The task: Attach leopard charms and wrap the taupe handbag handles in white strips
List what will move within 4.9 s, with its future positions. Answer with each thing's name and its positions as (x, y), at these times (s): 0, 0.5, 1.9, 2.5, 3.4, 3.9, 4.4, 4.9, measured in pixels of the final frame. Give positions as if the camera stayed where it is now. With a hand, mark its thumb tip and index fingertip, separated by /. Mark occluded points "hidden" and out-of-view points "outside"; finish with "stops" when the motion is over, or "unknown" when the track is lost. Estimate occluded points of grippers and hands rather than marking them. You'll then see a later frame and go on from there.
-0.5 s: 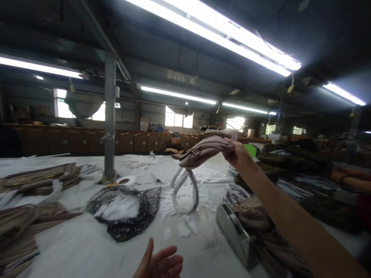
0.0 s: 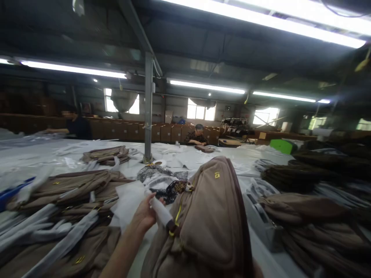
taupe handbag with leopard charm: (203, 224) (187, 268) (197, 235) (203, 219) (209, 213) (201, 221) (208, 227) (219, 236)
white wrapping strip: hidden hidden hidden hidden (214, 188) (212, 198) (193, 184) (198, 180)
left hand: (158, 193)/(159, 196) (172, 200)/(175, 202) (193, 192)/(195, 183) (182, 174)/(179, 182) (178, 175)/(176, 185) (183, 171)/(181, 182) (197, 187)/(193, 195) (202, 186)/(200, 192)

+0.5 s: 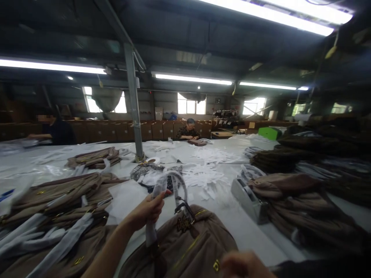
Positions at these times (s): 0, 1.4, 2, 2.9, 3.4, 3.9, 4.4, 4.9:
taupe handbag with leopard charm: (183, 249) (191, 220) (196, 206) (202, 200) (194, 208) (200, 212) (209, 217) (200, 216)
white wrapping strip: hidden hidden hidden (207, 178) (204, 186) (184, 175) (188, 171) (188, 171)
left hand: (164, 193)/(168, 195) (185, 183)/(187, 175) (174, 167)/(171, 176) (170, 170)/(169, 179) (174, 165)/(174, 176) (188, 178)/(185, 185) (192, 176)/(191, 182) (189, 164)/(186, 170)

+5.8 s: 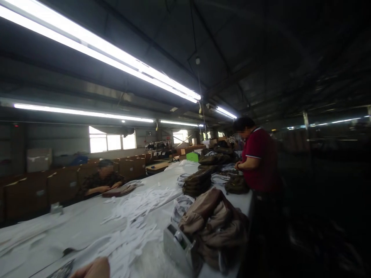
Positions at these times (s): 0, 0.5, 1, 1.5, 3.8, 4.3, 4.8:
white wrapping strip: outside outside outside (45, 265) hidden hidden hidden

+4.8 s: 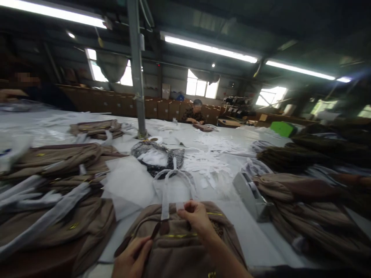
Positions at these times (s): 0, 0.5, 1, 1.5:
taupe handbag with leopard charm: (183, 243) (179, 247) (178, 250) (178, 252)
short white wrapping strip: (180, 207) (163, 214) (163, 216) (155, 226)
right hand: (176, 211)/(179, 211) (160, 213)/(163, 215) (161, 214)/(162, 218) (153, 226)/(153, 228)

